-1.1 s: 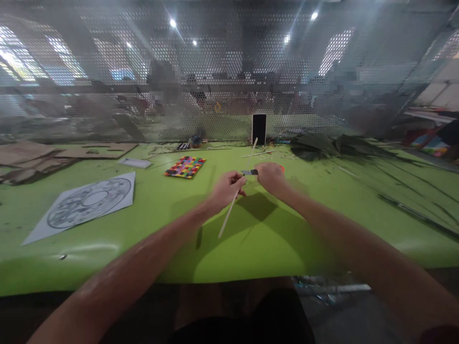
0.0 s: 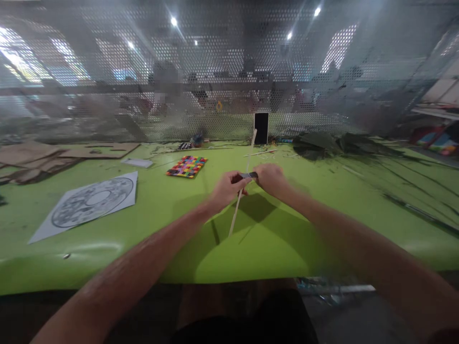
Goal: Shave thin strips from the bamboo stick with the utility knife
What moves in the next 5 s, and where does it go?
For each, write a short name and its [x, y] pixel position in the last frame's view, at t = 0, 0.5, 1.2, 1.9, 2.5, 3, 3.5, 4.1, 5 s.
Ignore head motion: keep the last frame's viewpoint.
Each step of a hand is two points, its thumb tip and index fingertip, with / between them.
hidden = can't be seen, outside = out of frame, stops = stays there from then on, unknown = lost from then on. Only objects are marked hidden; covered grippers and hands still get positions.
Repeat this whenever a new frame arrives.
thin bamboo stick: [242, 183] [245, 187] [242, 185] [252, 198] [241, 186] [244, 187] [251, 198] [242, 180] [233, 156]
orange utility knife: [261, 174] [269, 169] [260, 173] [275, 165] [262, 173] [268, 170] [281, 164] [266, 166] [289, 165]
left hand: [251, 179]/[248, 183] [256, 181]/[251, 185] [254, 179]/[248, 181] [264, 193]/[255, 195] [254, 181]/[247, 183] [255, 184]/[249, 187] [264, 195]/[256, 197] [250, 174]/[250, 182] [198, 149]/[195, 145]
right hand: [257, 173]/[257, 178] [263, 167]/[262, 170] [256, 173]/[255, 176] [269, 164]/[268, 165] [258, 172]/[257, 175] [264, 168]/[262, 171] [273, 162]/[274, 163] [251, 164]/[247, 166] [275, 171]/[272, 178]

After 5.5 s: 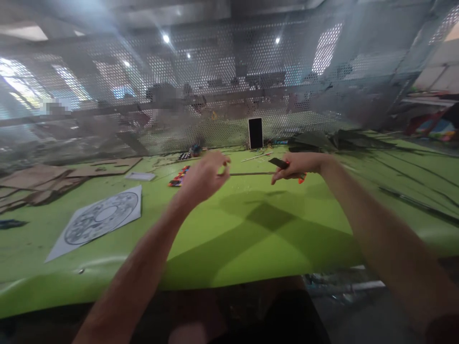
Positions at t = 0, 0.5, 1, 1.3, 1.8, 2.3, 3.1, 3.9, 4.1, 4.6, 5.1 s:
thin bamboo stick: [247, 174] [236, 173] [234, 184] [234, 187] [232, 186] [232, 188] [240, 191] [235, 194] stops
orange utility knife: [288, 169] [314, 112] [255, 178] [260, 173] [256, 175] [256, 175] [275, 164] [260, 179] stops
left hand: [226, 168]/[227, 166] [240, 179]/[243, 187] [237, 186]/[240, 187] [236, 188]/[239, 190] [235, 187]/[237, 189] [235, 188]/[237, 191] [242, 195]/[245, 199] [240, 190]/[235, 199] stops
right hand: [276, 180]/[274, 183] [287, 118]/[293, 134] [251, 177]/[250, 182] [253, 173]/[253, 177] [252, 174]/[251, 179] [253, 174]/[252, 179] [267, 163]/[268, 165] [253, 178]/[254, 182] stops

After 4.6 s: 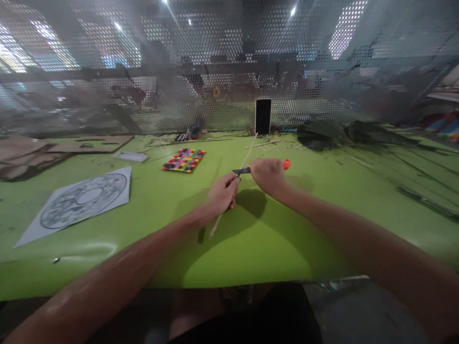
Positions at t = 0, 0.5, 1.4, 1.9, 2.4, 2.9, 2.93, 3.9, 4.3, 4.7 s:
orange utility knife: [262, 168] [262, 171] [264, 168] [269, 164] [260, 174] [266, 168] [266, 168] [288, 156] [267, 168] [262, 168]
right hand: [257, 166]/[256, 172] [258, 169]/[257, 175] [260, 167]/[259, 173] [266, 165]/[265, 169] [255, 172]/[255, 177] [262, 167]/[260, 172] [262, 167]/[260, 172] [277, 156]/[279, 158] [258, 166]/[258, 171] [258, 166]/[256, 172]

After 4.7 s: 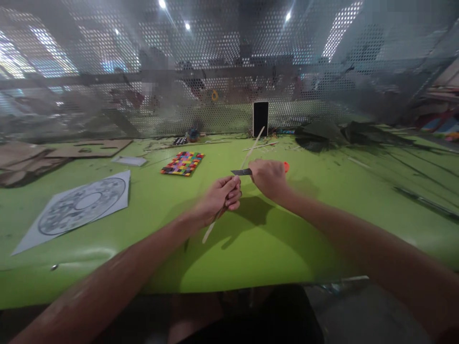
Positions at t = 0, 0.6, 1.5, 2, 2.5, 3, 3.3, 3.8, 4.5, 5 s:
orange utility knife: [260, 170] [261, 167] [267, 166] [269, 166] [265, 167] [263, 168] [263, 167] [262, 168] [265, 168] [259, 173]

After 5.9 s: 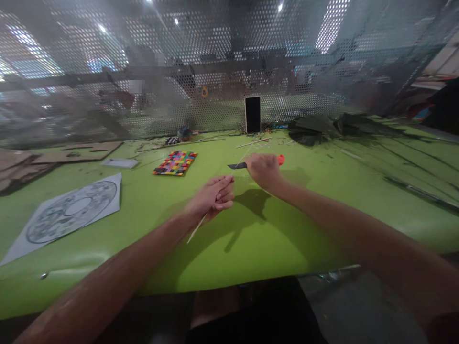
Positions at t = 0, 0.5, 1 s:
thin bamboo stick: [225, 184] [225, 185] [224, 175]
orange utility knife: [257, 163] [265, 158] hidden
right hand: [252, 162]/[250, 166] [261, 157]/[260, 161] unknown

